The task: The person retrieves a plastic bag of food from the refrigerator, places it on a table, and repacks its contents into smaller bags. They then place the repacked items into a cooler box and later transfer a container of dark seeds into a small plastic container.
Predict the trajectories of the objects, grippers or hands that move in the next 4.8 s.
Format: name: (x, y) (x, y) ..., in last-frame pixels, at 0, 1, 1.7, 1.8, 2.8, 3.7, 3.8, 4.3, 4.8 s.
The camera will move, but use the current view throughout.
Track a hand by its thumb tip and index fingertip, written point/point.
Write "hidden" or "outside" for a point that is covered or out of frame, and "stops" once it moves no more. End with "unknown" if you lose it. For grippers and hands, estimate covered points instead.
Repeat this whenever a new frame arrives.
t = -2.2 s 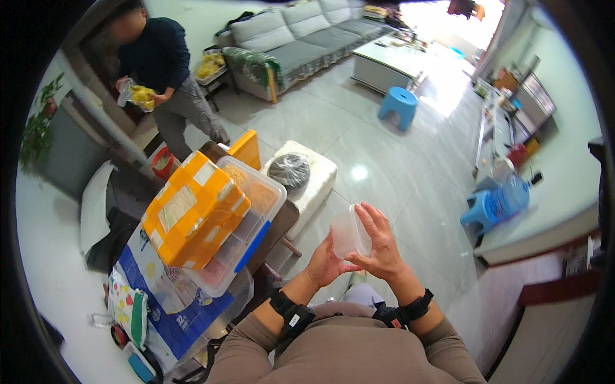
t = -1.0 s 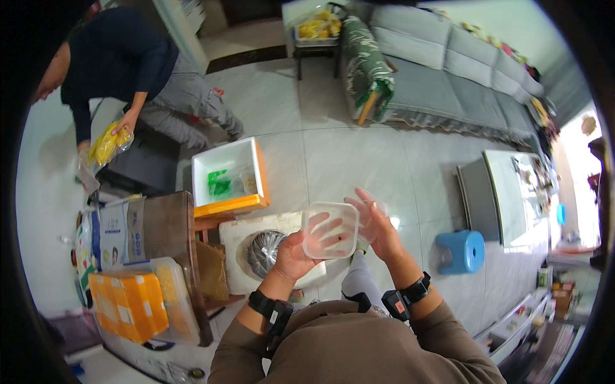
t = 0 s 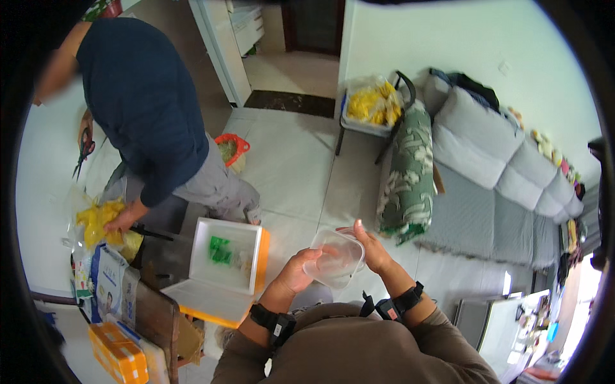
small clear plastic container: (334, 257) (224, 105) (184, 107) (181, 105) (184, 67) (186, 73) stops
clear plastic lid: (350, 240) (234, 100) (184, 105) (181, 103) (186, 66) (188, 72) stops
metallic refrigerator door: (178, 53) (178, 53) (178, 53) (154, 36) (234, 10) (240, 9) stops
grid-patterned plastic bag of dark seeds: hidden hidden hidden hidden (194, 48) (208, 39) (209, 40) (211, 44) (191, 39)
left hand: (315, 250)/(333, 251) (213, 106)/(223, 107) (177, 111)/(179, 114) (175, 108)/(177, 113) (175, 70)/(182, 70) (178, 74)/(185, 76) (178, 76)/(184, 78) stops
right hand: (359, 222)/(339, 235) (228, 73)/(234, 79) (147, 73)/(142, 75) (147, 75)/(142, 76) (243, 11)/(239, 18) (216, 41)/(224, 35) (217, 41)/(225, 35) (216, 52)/(222, 48) (202, 40)/(206, 34)

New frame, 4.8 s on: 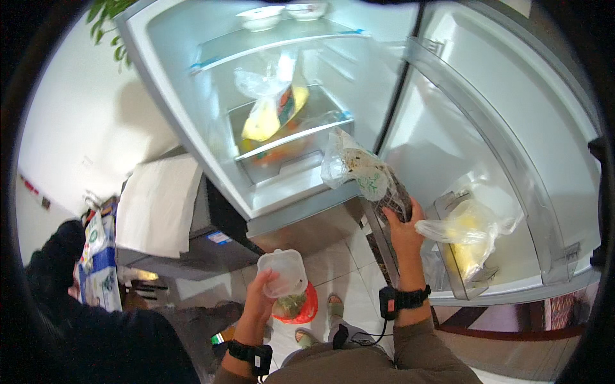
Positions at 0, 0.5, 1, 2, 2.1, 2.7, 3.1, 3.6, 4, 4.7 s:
small clear plastic container: (282, 274) (261, 295) outside hidden hidden hidden hidden hidden hidden hidden
clear plastic lid: (283, 269) (258, 293) outside hidden hidden hidden hidden hidden hidden hidden
grid-patterned plastic bag of dark seeds: (370, 179) (329, 294) outside hidden hidden hidden hidden hidden hidden hidden
left hand: (263, 269)/(277, 268) (246, 300)/(254, 293) outside unknown
right hand: (385, 211)/(406, 199) (378, 309)/(384, 283) outside/(351, 380) unknown

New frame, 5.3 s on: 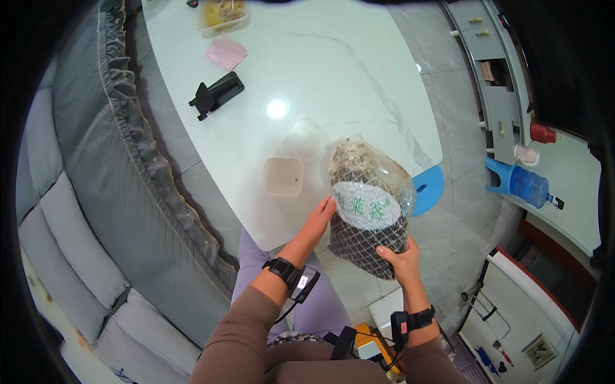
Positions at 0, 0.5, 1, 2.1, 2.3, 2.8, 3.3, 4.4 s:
grid-patterned plastic bag of dark seeds: (368, 207) (329, 231) (329, 233) (329, 241) (330, 240) (331, 237) (332, 237) (329, 244)
left hand: (333, 201)/(336, 199) (294, 226)/(312, 228) (297, 224)/(318, 228) (293, 222)/(318, 219) (296, 216)/(309, 214) (297, 209)/(305, 208) (300, 209)/(305, 208) (287, 205)/(305, 199)
right hand: (379, 248)/(387, 233) (349, 263)/(356, 249) (345, 260)/(349, 246) (336, 273)/(344, 250) (335, 273)/(342, 250) (336, 272)/(343, 248) (336, 277)/(351, 253) (341, 284)/(352, 261)

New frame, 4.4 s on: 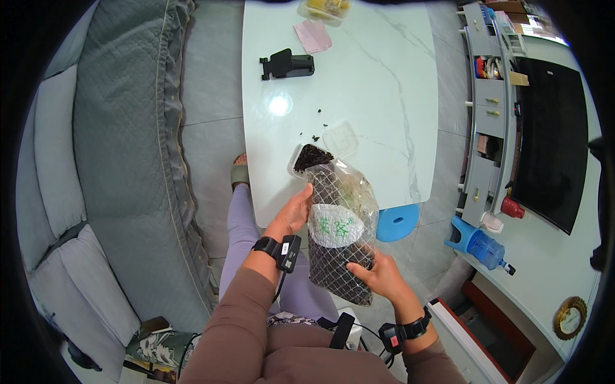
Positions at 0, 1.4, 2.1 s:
grid-patterned plastic bag of dark seeds: (340, 229) (343, 235) (369, 237)
left hand: (310, 184)/(322, 186) (317, 183)/(326, 186) (366, 197)/(375, 201)
right hand: (349, 266)/(358, 249) (356, 273)/(364, 251) (361, 266)/(368, 252)

